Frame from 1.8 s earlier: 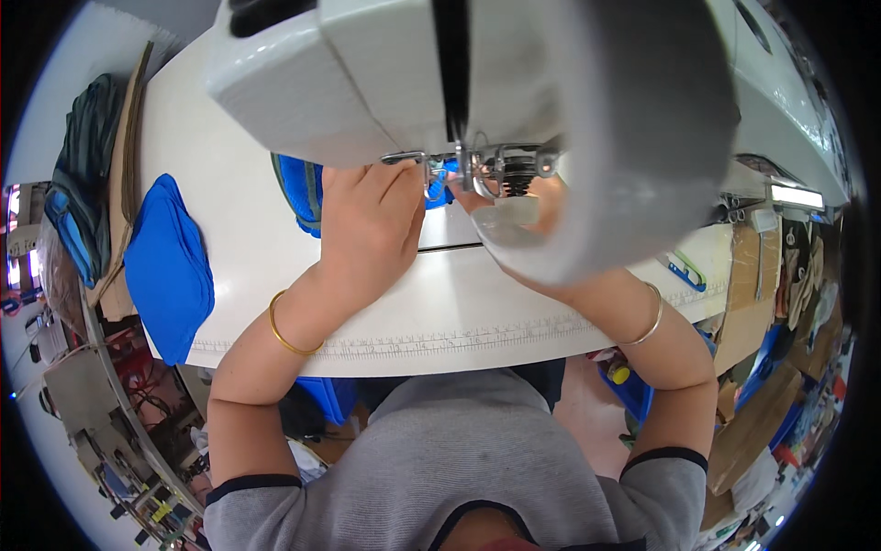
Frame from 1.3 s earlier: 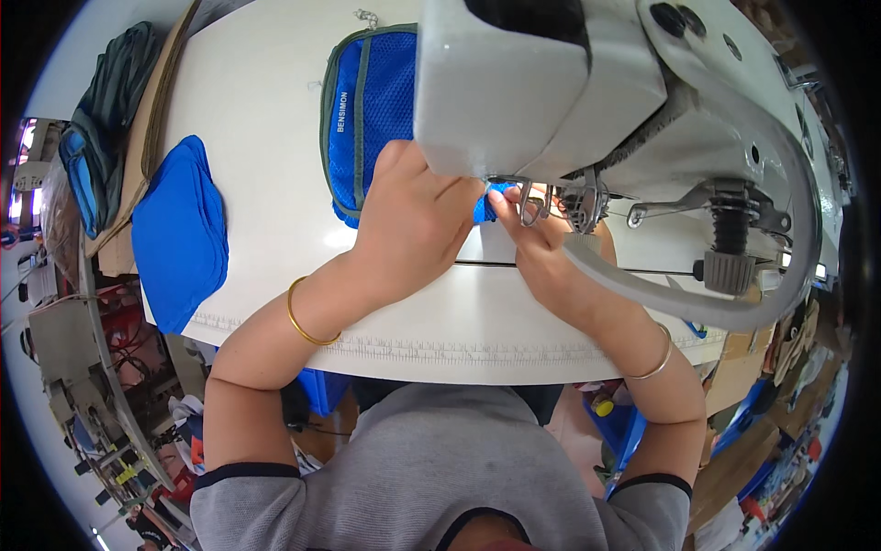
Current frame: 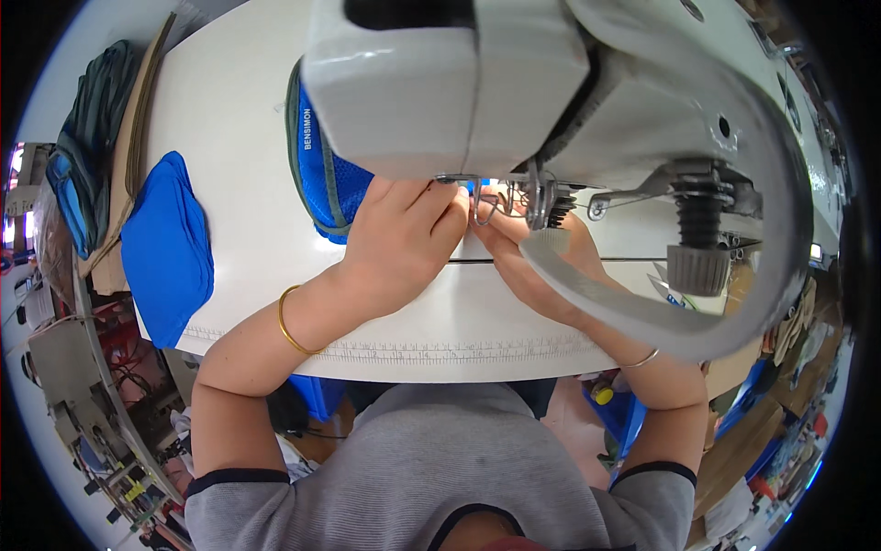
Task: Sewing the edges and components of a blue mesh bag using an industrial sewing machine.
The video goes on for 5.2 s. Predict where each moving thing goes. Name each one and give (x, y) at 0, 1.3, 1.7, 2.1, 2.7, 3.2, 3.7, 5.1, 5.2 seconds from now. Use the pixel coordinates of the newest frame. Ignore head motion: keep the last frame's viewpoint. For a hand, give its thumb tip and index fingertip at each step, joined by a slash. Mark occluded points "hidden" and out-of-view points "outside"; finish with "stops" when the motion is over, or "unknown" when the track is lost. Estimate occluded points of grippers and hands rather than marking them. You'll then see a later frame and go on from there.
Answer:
blue mesh bag with green trim: (335, 172) (315, 173) (318, 178) (321, 178) hidden hidden hidden (329, 176) (324, 176)
left hand: (447, 228)/(451, 210) (402, 206)/(420, 184) (410, 215)/(425, 193) (433, 196)/(426, 193) (422, 209)/(445, 190) (425, 209)/(427, 192) (420, 208)/(435, 192) (442, 197)/(451, 177) (437, 193)/(445, 173)
right hand: (490, 233)/(477, 221) (500, 224)/(502, 232) (497, 226)/(504, 234) (487, 229)/(498, 237) (494, 219)/(500, 225) (498, 215)/(500, 217) (491, 217)/(497, 218) (579, 287)/(579, 255) (616, 295)/(626, 265)

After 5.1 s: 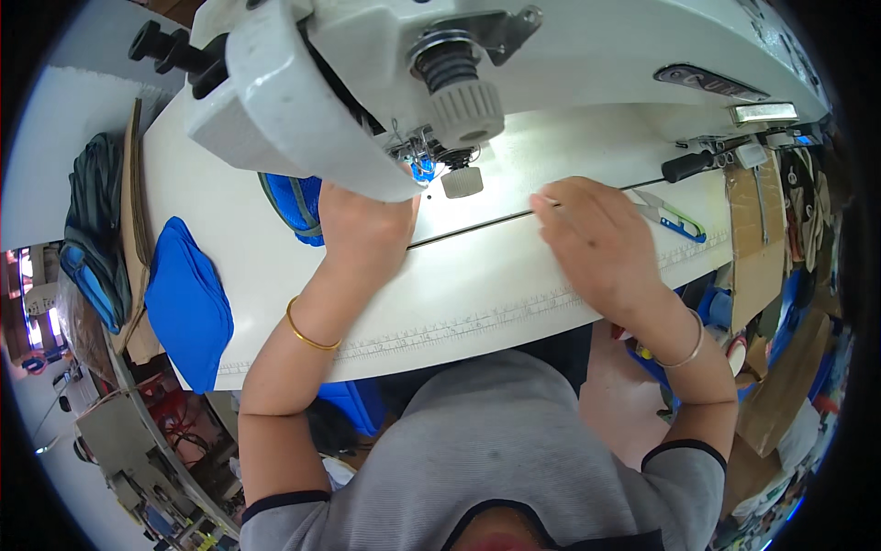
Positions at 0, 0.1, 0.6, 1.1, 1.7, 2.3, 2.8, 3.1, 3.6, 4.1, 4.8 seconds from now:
blue mesh bag with green trim: (299, 200) (295, 201) (293, 199) (299, 197) (293, 207) (303, 227) (303, 217) (301, 216) (298, 214) (301, 216) (308, 209)
green and blue thread snips: (670, 218) (670, 218) (670, 218) (670, 218) (482, 176) (469, 163) (472, 162) (478, 168) (498, 174) (499, 177) (482, 167)
left hand: (404, 189)/(403, 169) (399, 187)/(397, 167) (384, 203)/(395, 187) (399, 183)/(396, 171) (395, 180)/(393, 177) (392, 187)/(395, 176) (398, 195)/(398, 162) (395, 197)/(405, 183) (389, 199)/(402, 181) (396, 200)/(402, 196) (400, 201)/(406, 181)
right hand: (557, 234)/(544, 202) (601, 232)/(597, 198) (596, 226)/(576, 191) (666, 233)/(684, 198) (481, 192)/(483, 169) (461, 186)/(467, 171) (462, 191)/(462, 166) (476, 194)/(469, 168) (478, 193)/(473, 167) (483, 196)/(472, 170) (497, 185)/(486, 159)

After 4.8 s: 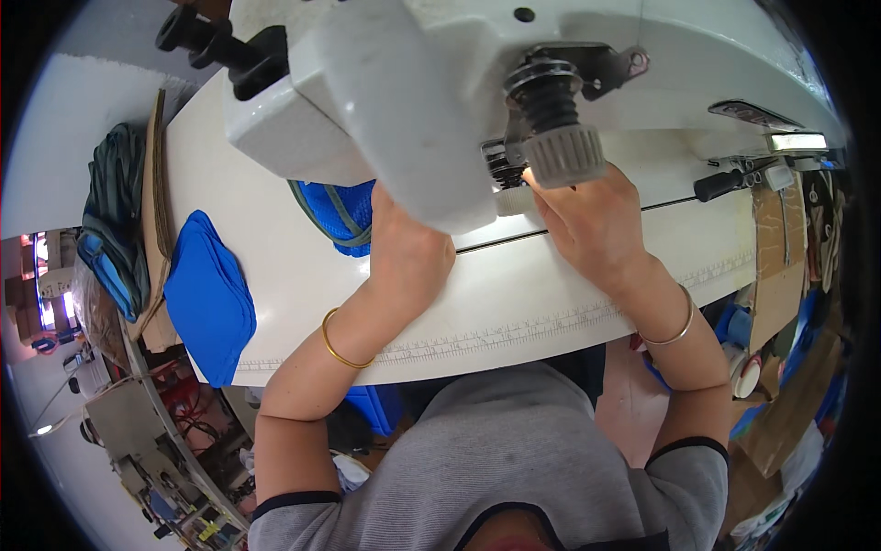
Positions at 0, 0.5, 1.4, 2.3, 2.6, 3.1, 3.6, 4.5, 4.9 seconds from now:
blue mesh bag with green trim: (341, 209) (354, 248) (338, 212) (365, 227) (367, 234) (397, 273) (344, 234) (338, 209) (343, 267)
green and blue thread snips: (529, 180) (548, 164) (567, 206) (546, 348) (483, 266) hidden hidden hidden hidden
left hand: (437, 206)/(444, 187) (436, 212)/(447, 186) (433, 202)/(449, 179) (423, 190)/(387, 167) (430, 182)/(397, 175) (425, 202)/(429, 184) (435, 213)/(442, 185) stops
right hand: (536, 196)/(527, 170) (535, 188)/(530, 162) (566, 238)/(580, 210) (519, 333)/(506, 319) (503, 242)/(472, 218) (503, 213)/(520, 193) (491, 209)/(508, 200) (501, 191)/(520, 183) (489, 186)/(505, 180)

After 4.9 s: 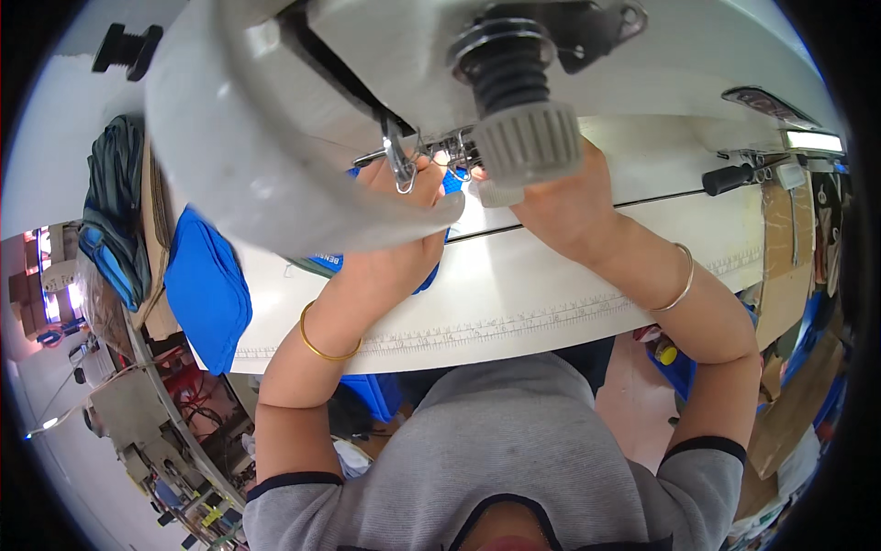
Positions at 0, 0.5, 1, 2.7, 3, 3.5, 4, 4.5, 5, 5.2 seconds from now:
blue mesh bag with green trim: (335, 256) (332, 201) (329, 197) (323, 192) (347, 209) (337, 216) (335, 213) (338, 210) (337, 215) (343, 217)
green and blue thread snips: hidden (491, 179) (483, 174) hidden (491, 260) (508, 252) hidden hidden hidden hidden
left hand: (435, 201)/(435, 175) (442, 194)/(448, 174) (434, 194)/(434, 184) (430, 185)/(427, 171) (426, 180)/(390, 156) (410, 188)/(430, 171) (430, 208)/(431, 181) (430, 207)/(436, 178) (432, 207)/(440, 177) (440, 209)/(446, 179)
right hand: (485, 173)/(502, 167) (505, 177)/(516, 168) (505, 185)/(515, 171) (508, 199)/(520, 166) (489, 227)/(458, 207) (506, 233)/(502, 203) (507, 184)/(520, 175) (496, 193)/(500, 182) (503, 171)/(504, 151) (507, 174)/(508, 157)

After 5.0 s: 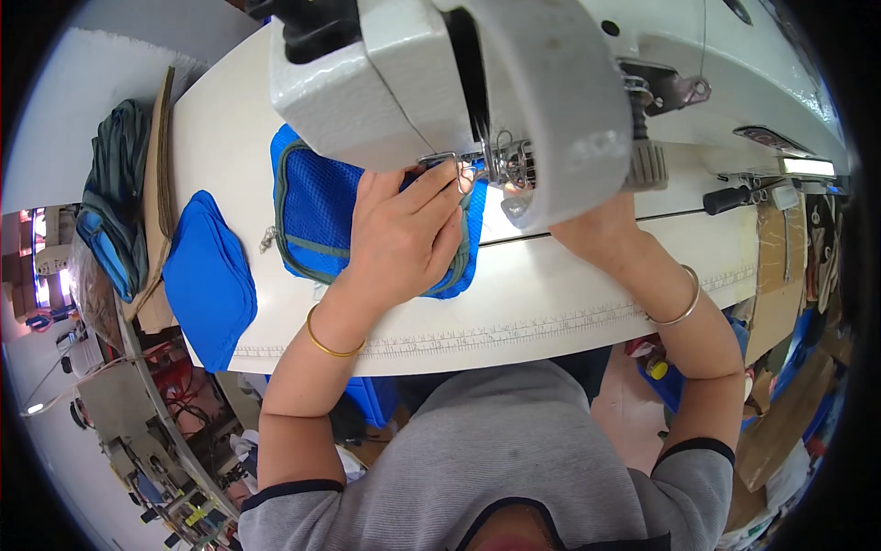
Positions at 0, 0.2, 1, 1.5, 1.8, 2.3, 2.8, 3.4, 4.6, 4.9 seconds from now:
blue mesh bag with green trim: (358, 214) (363, 217) (364, 216) (355, 236) (340, 258) (354, 253) (363, 222) (369, 215) (364, 213) (361, 210)
left hand: (453, 213)/(463, 184) (459, 215)/(468, 187) (467, 216)/(473, 185) (463, 219)/(467, 194) (453, 211)/(461, 195) (456, 208)/(467, 190) (472, 225)/(471, 196) (471, 225)/(473, 192) (460, 219)/(464, 191) (459, 218)/(460, 195)
right hand: (523, 182)/(526, 163) (527, 185)/(529, 169) (527, 186)/(539, 178) (527, 188)/(534, 171) (529, 200)/(535, 183) (513, 206)/(525, 196) (533, 199)/(533, 181) (534, 184)/(551, 189) (528, 199)/(530, 187) (533, 196)/(547, 196)

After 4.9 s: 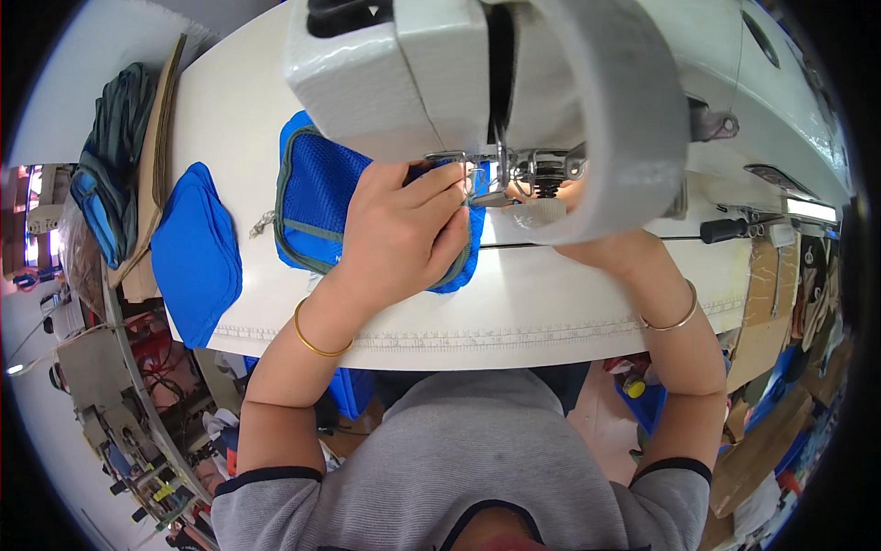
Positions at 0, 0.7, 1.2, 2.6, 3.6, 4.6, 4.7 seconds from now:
green and blue thread snips: (507, 198) (508, 192) (499, 198) (482, 290) (493, 272) stops
left hand: (456, 219)/(460, 196) (461, 212)/(462, 197) (451, 226)/(452, 210) (453, 230)/(460, 199) (465, 226)/(463, 197) (456, 245)/(457, 199) (459, 247)/(460, 198)
right hand: (532, 204)/(546, 207) (529, 208)/(536, 196) (521, 210)/(525, 193) (505, 261)/(507, 254) (522, 240)/(500, 220) (513, 238)/(521, 246) (514, 238)/(521, 244)

